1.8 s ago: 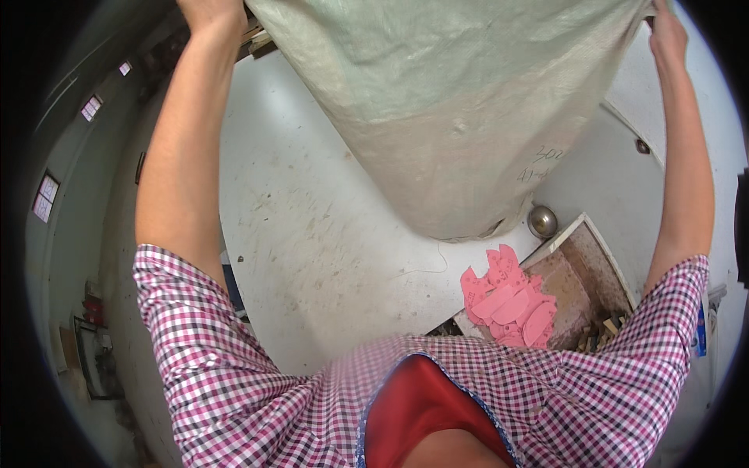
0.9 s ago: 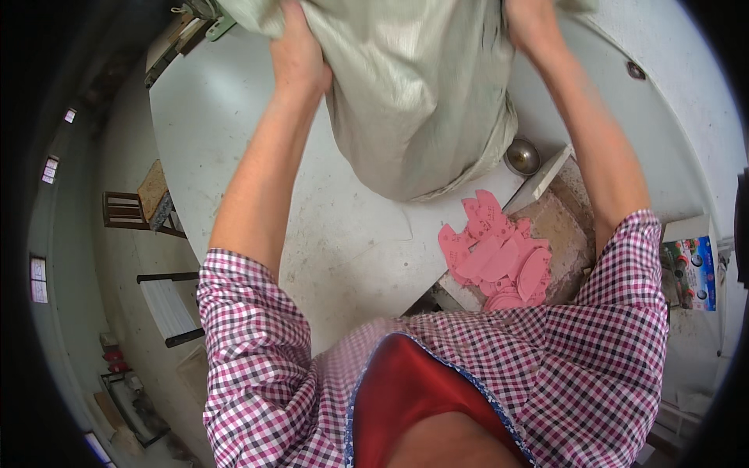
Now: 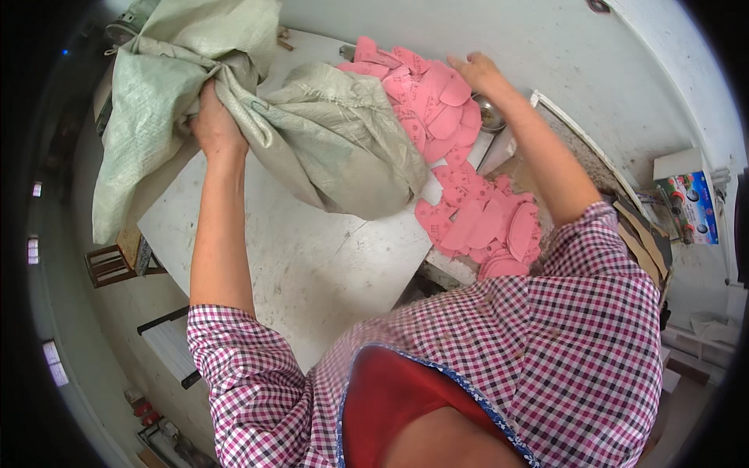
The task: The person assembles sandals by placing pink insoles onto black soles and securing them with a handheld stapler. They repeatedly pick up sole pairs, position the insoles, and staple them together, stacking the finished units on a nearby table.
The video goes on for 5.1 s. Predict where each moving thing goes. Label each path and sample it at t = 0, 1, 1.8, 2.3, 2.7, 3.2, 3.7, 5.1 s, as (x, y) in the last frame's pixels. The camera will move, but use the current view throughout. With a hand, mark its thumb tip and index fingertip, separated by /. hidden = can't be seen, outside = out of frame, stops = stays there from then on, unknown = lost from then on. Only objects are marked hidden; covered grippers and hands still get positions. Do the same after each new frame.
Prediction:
pale green woven sack: (258, 117) (246, 143) (272, 115) (281, 161) (266, 178) (141, 313) (159, 307) (183, 280)
large heap of pink cutouts: (421, 99) (392, 98) (460, 80) stops
left hand: (204, 78)/(211, 77) (187, 119)/(202, 112) outside (270, 74)/(261, 68) (170, 128)/(172, 118) (98, 350)/(97, 324) (93, 320)/(92, 278) (182, 309)/(174, 292)
right hand: (437, 56)/(454, 60) (405, 100)/(433, 94) (340, 87)/(337, 58) outside/(283, 2) (249, 93)/(242, 55) (350, 156)/(340, 150) (299, 289)/(263, 279) (220, 335)/(178, 281)

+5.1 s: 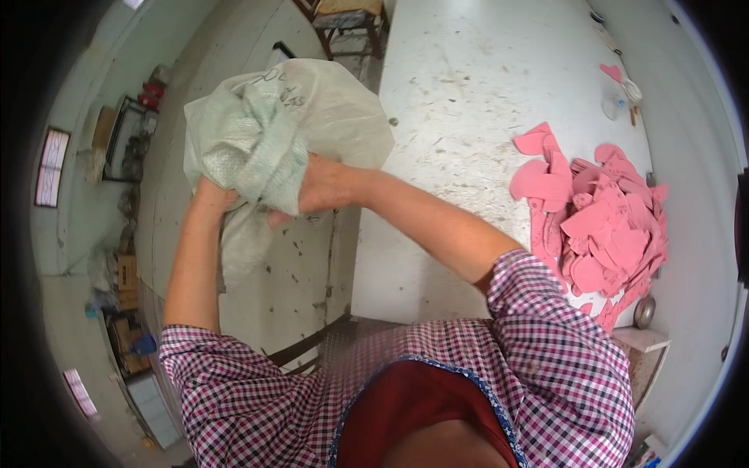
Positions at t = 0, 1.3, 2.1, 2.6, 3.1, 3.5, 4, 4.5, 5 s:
pale green woven sack: (275, 135) (295, 246) (395, 205) (465, 240) (456, 252) (454, 245) hidden hidden hidden
large heap of pink cutouts: (597, 222) (597, 222) (597, 222) (597, 222) (597, 222) (597, 222) (597, 222) (597, 222) (588, 209)
left hand: (247, 158)/(246, 133) (294, 253)/(302, 245) (391, 213)/(392, 207) (451, 257)/(448, 254) (443, 258)/(438, 255) (445, 255)/(441, 250) (335, 194)/(333, 187) (450, 225)/(452, 203) (549, 145)/(543, 123)
right hand: (278, 220)/(271, 131) (294, 238)/(280, 220) (502, 210)/(489, 195) (512, 261)/(498, 233) (509, 268)/(498, 240) (503, 256)/(491, 231) (473, 258)/(462, 231) (493, 292)/(501, 273) (487, 417)/(487, 412)

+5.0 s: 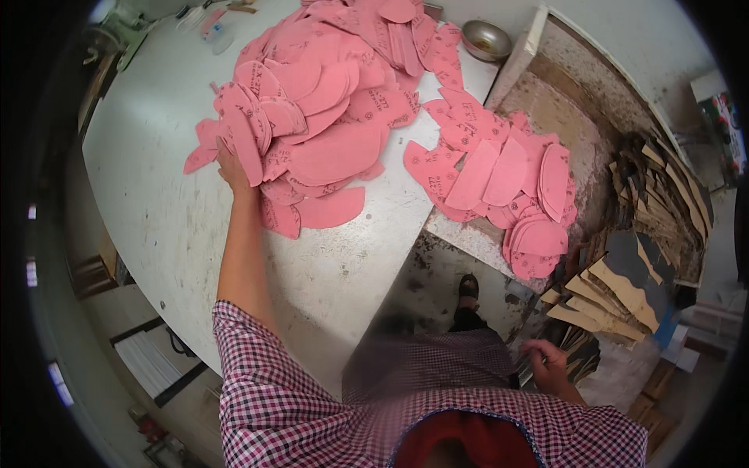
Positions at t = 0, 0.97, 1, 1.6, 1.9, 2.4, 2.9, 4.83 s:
large heap of pink cutouts: (322, 99) (343, 75) (348, 79) outside stops
metal glue spray gun: hidden hidden hidden (629, 311) (620, 309) (678, 365) hidden (698, 316)
chair with checkered cushion: (316, 415) (316, 415) (316, 415) (316, 415) (316, 415) (316, 415) (316, 415) (512, 446)
left hand: (235, 140)/(219, 135) (293, 162)/(285, 164) (292, 161)/(289, 162) (644, 276)/(655, 257) (635, 275)/(643, 253) (638, 282)/(654, 259) (657, 352)/(660, 337) (692, 347)/(695, 291)
right hand: (533, 349)/(526, 348) (593, 344)/(585, 338) (598, 341)/(589, 336) (631, 314)/(626, 313) (620, 308)/(618, 307) (680, 360)/(682, 360) (674, 344)/(671, 332) (592, 397)/(580, 402)

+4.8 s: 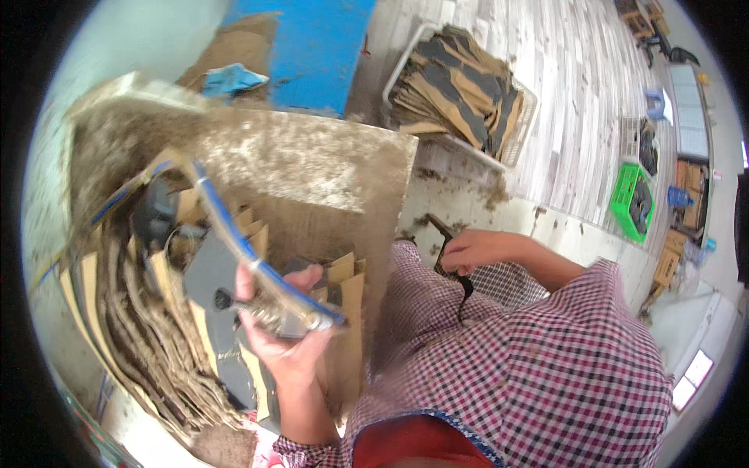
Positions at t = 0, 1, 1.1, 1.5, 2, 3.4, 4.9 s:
metal glue spray gun: (279, 311) outside outside outside (219, 441) (221, 467) (219, 449)
pink half-oval cutout: hidden hidden hidden (184, 394) (187, 404) (201, 467) (207, 400)
left hand: (335, 323)/(245, 262) (241, 457)/(232, 459) (225, 450)/(217, 447) (188, 395)/(191, 399) (199, 405)/(194, 403) outside (204, 406)/(193, 404)
right hand: (443, 268)/(449, 271) outside outside outside (233, 455)/(191, 442) outside/(201, 466) (219, 464)/(193, 454)

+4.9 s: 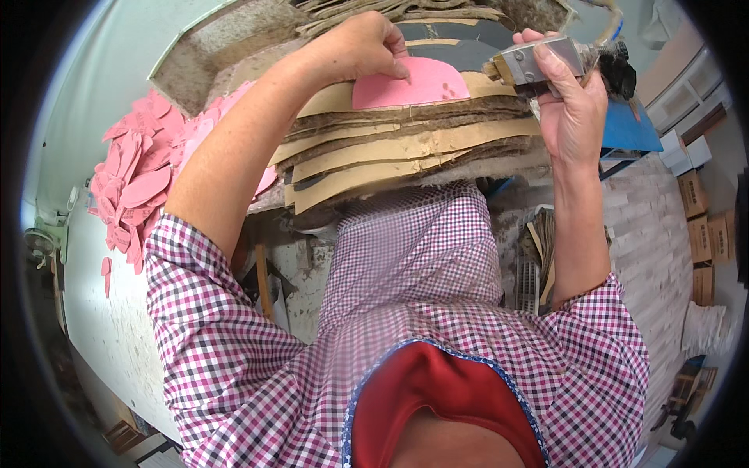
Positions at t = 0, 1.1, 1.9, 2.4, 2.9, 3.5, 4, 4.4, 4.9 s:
metal glue spray gun: (538, 62) (396, 23) (528, 17) outside outside (424, 11) (613, 67) (487, 80) (550, 60)
pink half-oval cutout: (412, 84) (398, 85) (421, 94) (424, 93) (415, 92) (410, 91) (418, 6) hidden hidden
black and tan shoe piece: (439, 56) (353, 65) (389, 68) (384, 64) (373, 67) (367, 71) (373, 13) (389, 85) (394, 93)
left hand: (404, 77)/(393, 66) (297, 63)/(284, 66) (297, 99)/(291, 59) (305, 102)/(297, 59) (304, 99)/(298, 62) (294, 97)/(294, 61) (281, 14)/outside (309, 131)/(335, 122) (301, 144)/(316, 136)
right hand: (549, 51)/(547, 34) (368, 23)/(391, 9) (515, 12)/outside outside outside (407, 7)/outside (627, 47)/(615, 8) (487, 73)/(484, 43) (538, 45)/(551, 34)

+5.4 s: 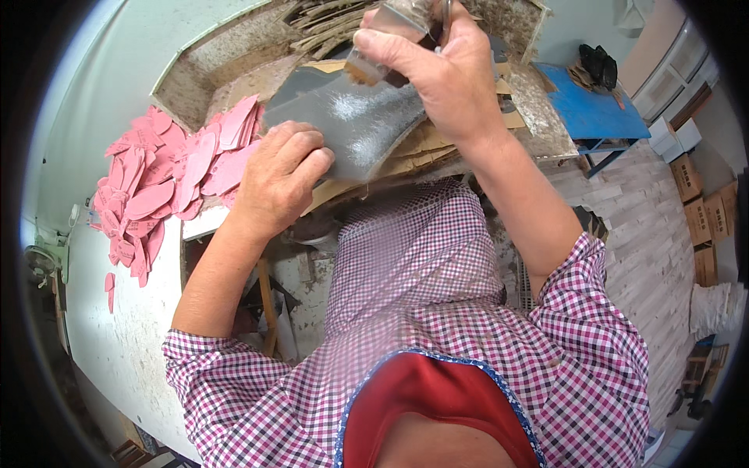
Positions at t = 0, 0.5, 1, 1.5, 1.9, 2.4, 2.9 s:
metal glue spray gun: (392, 35) (551, 54) (538, 131) (547, 125) (530, 118) (525, 124) (461, 185)
pink half-oval cutout: hidden hidden (326, 48) (129, 289) (144, 324) hidden hidden
black and tan shoe piece: (369, 119) (397, 97) (293, 47) (118, 289) (140, 302) hidden hidden
left hand: (311, 165)/(320, 158) (299, 155)/(315, 127) (246, 100)/(245, 91) (130, 344)/(129, 344) (134, 349)/(121, 360) (188, 187)/(171, 135) (354, 129)/(347, 100)
right hand: (379, 37)/(394, 28) (562, 43)/(551, 29) (543, 106)/(531, 106) (558, 103)/(552, 118) (540, 119)/(548, 115) (562, 132)/(551, 119) (481, 341)/(477, 344)

